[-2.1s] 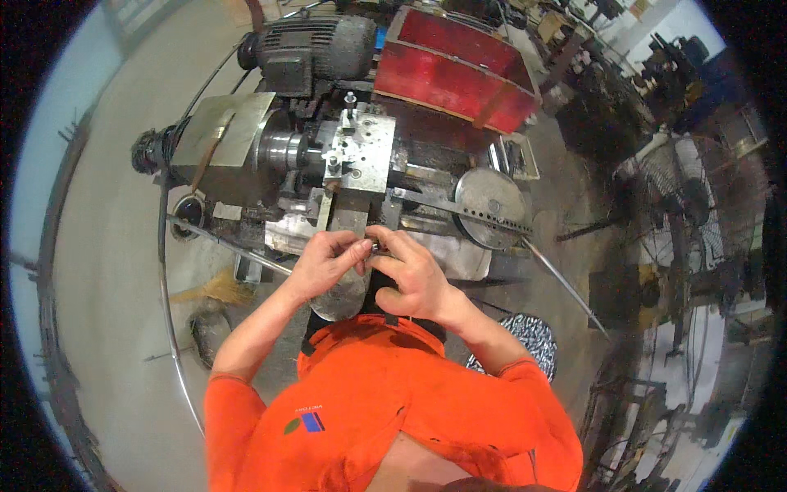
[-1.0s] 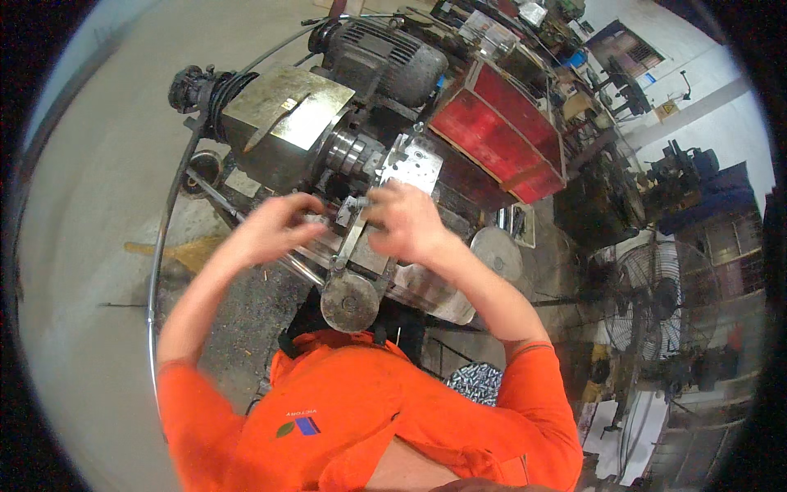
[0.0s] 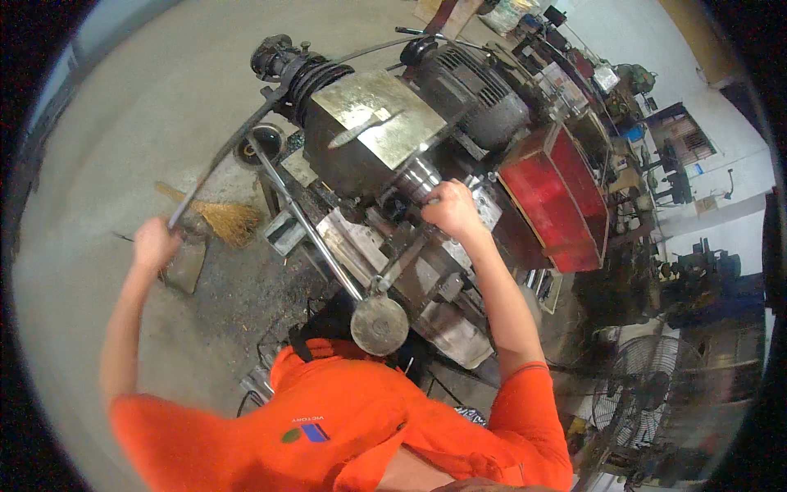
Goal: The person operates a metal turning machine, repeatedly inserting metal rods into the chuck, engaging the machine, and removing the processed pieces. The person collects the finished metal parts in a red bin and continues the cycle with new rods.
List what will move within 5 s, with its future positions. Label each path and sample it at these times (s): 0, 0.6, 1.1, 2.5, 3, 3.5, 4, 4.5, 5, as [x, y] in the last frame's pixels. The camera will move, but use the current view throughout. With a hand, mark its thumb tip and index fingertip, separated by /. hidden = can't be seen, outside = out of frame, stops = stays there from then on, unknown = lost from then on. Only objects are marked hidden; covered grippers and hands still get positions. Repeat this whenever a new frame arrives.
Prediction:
long curved metal lever: [180, 215] [169, 159] [185, 152] [185, 152] [185, 152] [185, 152] [185, 152] [195, 144] [202, 185]
steel carriage feed lever on disc: [538, 410] [538, 410] [538, 410] [454, 406] [522, 399] [517, 405] [517, 408] [509, 404] [509, 404]
short metal rod: [433, 199] [432, 195] [432, 195] [432, 195] [432, 195] [432, 195] [432, 195] [433, 197] [414, 182]
left hand: [168, 227]/[162, 226] [162, 166]/[160, 160] [253, 223]/[257, 213] [266, 163]/[261, 164] [271, 167]/[268, 178] [282, 230]/[269, 223] [275, 237]/[269, 224] [205, 148]/[202, 139] [197, 213]/[181, 218]
right hand: [430, 210]/[429, 202] [480, 244]/[479, 222] [524, 359]/[531, 343] [448, 427]/[452, 419] [522, 399]/[542, 396] [515, 401]/[528, 400] [511, 386]/[532, 383] [444, 227]/[445, 210] [416, 207]/[422, 198]

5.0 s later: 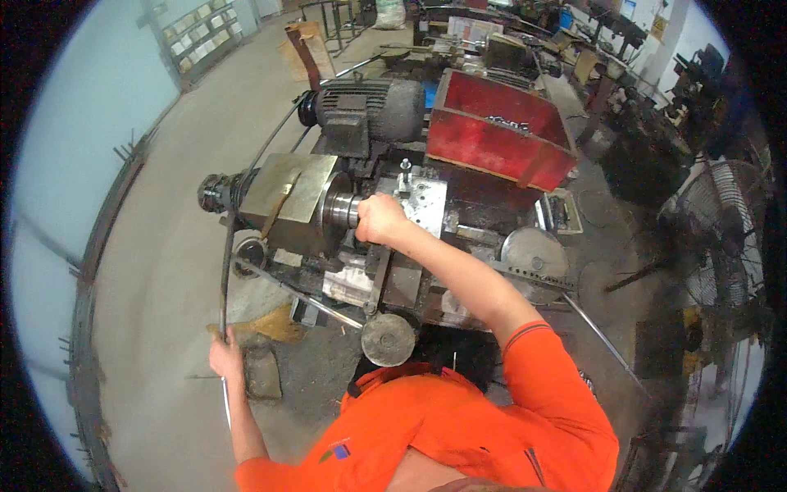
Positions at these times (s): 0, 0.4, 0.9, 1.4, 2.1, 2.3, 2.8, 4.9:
long curved metal lever: [224, 307] [226, 300] [218, 284] stops
short metal rod: [363, 213] [479, 108] hidden hidden hidden hidden hidden hidden
short metal rod: hidden hidden hidden hidden hidden hidden [582, 395] [370, 215]
left hand: [228, 328]/[221, 337] [234, 331]/[223, 336] [285, 299]/[282, 285] [340, 292]/[338, 288] [335, 293]/[336, 287] [337, 292]/[336, 287] [342, 289]/[339, 285] [213, 329]/[207, 319]
right hand: [369, 232]/[372, 221] [478, 140]/[476, 120] [540, 292]/[536, 270] [574, 397]/[578, 397] [587, 396]/[586, 399] [579, 400]/[581, 400] [575, 404]/[579, 400] [379, 226]/[376, 221]

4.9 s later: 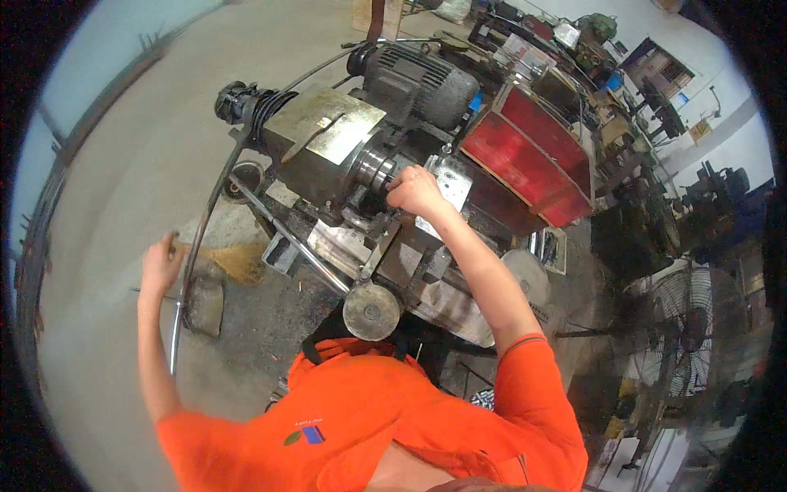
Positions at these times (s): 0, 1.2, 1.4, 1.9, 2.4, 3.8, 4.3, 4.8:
long curved metal lever: [191, 258] [169, 201] [173, 208] stops
steel carriage feed lever on disc: [554, 379] [554, 379] [554, 379] [556, 378] [497, 396] [563, 370] stops
left hand: [184, 245]/[179, 231] [190, 208]/[186, 198] [263, 258]/[258, 244] [253, 238]/[248, 231] [261, 200]/[259, 197] [251, 222]/[247, 225] [281, 261]/[272, 256] [277, 269]/[269, 260]
right hand: [397, 196]/[394, 190] [419, 210]/[416, 190] [474, 263]/[475, 242] [547, 381]/[559, 369] [485, 411]/[485, 408] [555, 368]/[569, 361] [555, 369]/[564, 367] [549, 365]/[569, 353]

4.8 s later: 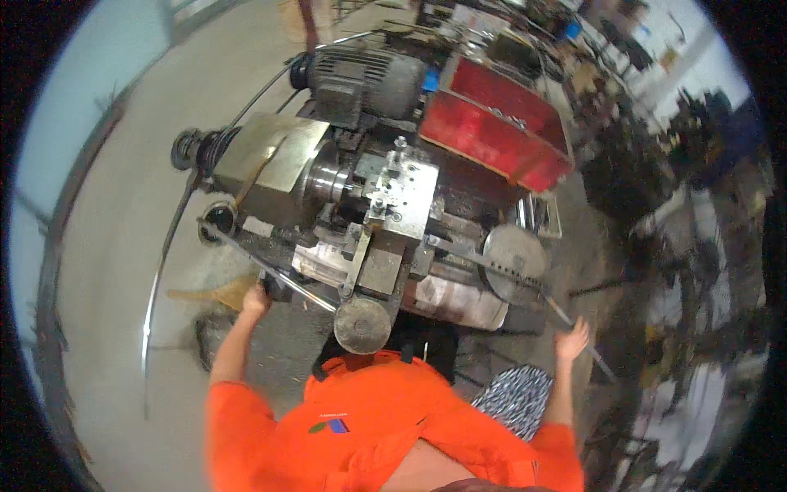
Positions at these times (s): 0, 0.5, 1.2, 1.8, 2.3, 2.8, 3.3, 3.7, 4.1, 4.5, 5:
long curved metal lever: [159, 271] [165, 265] [156, 283] [178, 294] [193, 290] [189, 263] stops
short metal rod: hidden hidden hidden hidden hidden hidden hidden hidden hidden [512, 402] [430, 283]
left hand: [274, 299]/[265, 291] [175, 255]/[170, 247] [158, 292]/[153, 294] [181, 305]/[174, 309] [201, 309]/[191, 313] [232, 268]/[223, 251] [286, 262]/[283, 254] [286, 249]/[280, 242] [278, 247]/[274, 241] [285, 248]/[281, 244] [369, 265]/[367, 262]
right hand: [565, 331]/[583, 316] [432, 210]/[424, 183] [357, 198]/[356, 194] [358, 202]/[360, 198] [368, 200]/[372, 194] [476, 138]/[480, 105] [550, 344]/[556, 332] [530, 401]/[533, 403] [522, 398]/[526, 398] [523, 396]/[529, 397] [441, 329]/[447, 309]

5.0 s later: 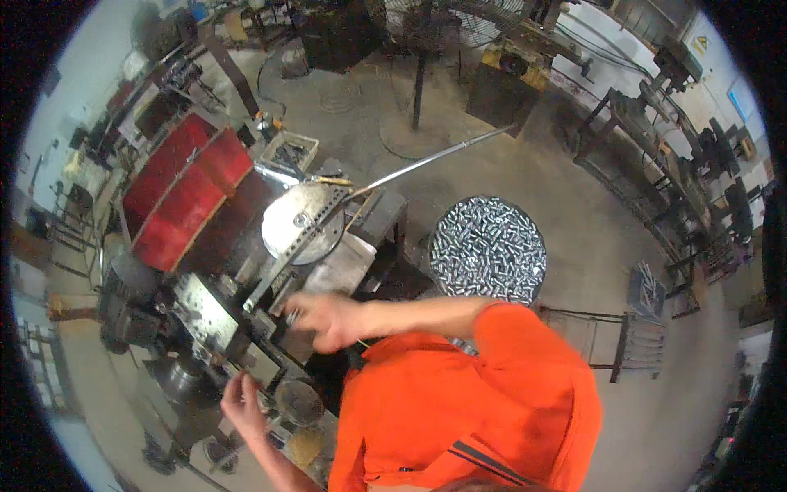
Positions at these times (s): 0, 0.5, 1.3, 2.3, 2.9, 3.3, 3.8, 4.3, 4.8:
steel carriage feed lever on disc: [433, 157] [433, 157] [433, 157] [433, 157] [433, 157] [433, 157] [428, 160] [443, 184] [425, 265]
short metal rod: [291, 317] [267, 368] [258, 388] [196, 351] stops
left hand: [246, 377]/[248, 374] [261, 367]/[272, 370] [249, 383]/[264, 388] outside outside [256, 491]/outside [278, 442]/[272, 444] [226, 456]/[234, 454] [229, 447]/[233, 447]
right hand: [322, 338]/[305, 326] [302, 386]/[295, 380] [277, 383]/[261, 389] [207, 354]/[205, 353] [208, 352]/[206, 347] [222, 341]/[203, 337] [365, 209]/[348, 194] [452, 195]/[454, 184] [437, 283]/[432, 282]

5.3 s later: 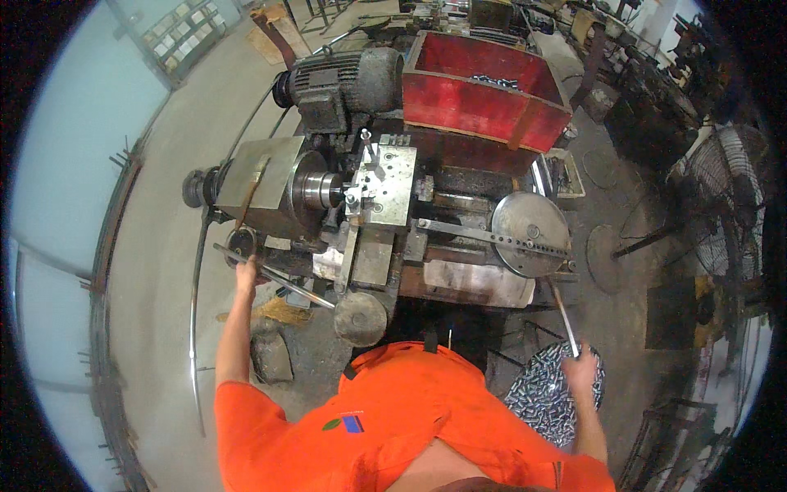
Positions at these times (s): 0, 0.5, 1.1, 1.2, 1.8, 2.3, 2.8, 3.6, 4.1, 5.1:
long curved metal lever: [194, 298] [194, 298] [194, 298] [194, 298] [194, 298] [216, 293] stops
steel carriage feed lever on disc: [572, 341] [618, 303] [621, 309] stops
short metal rod: hidden hidden hidden hidden hidden hidden hidden hidden [573, 367] [346, 189]
left hand: [254, 255]/[258, 259] [258, 267]/[263, 269] [303, 298]/[296, 291] [300, 301]/[292, 289] [183, 286]/[180, 282] [227, 318]/[221, 327] [267, 274]/[261, 263] [310, 261]/[306, 260] [311, 260]/[306, 256] [213, 284]/[209, 279]
right hand: [571, 359]/[580, 343] [576, 312]/[604, 291] [521, 324]/[526, 307] [522, 312]/[526, 295] [341, 205]/[343, 194] [351, 198]/[355, 188] [477, 145]/[471, 107] [582, 369]/[588, 371] [578, 366]/[586, 367] [357, 205]/[351, 192]

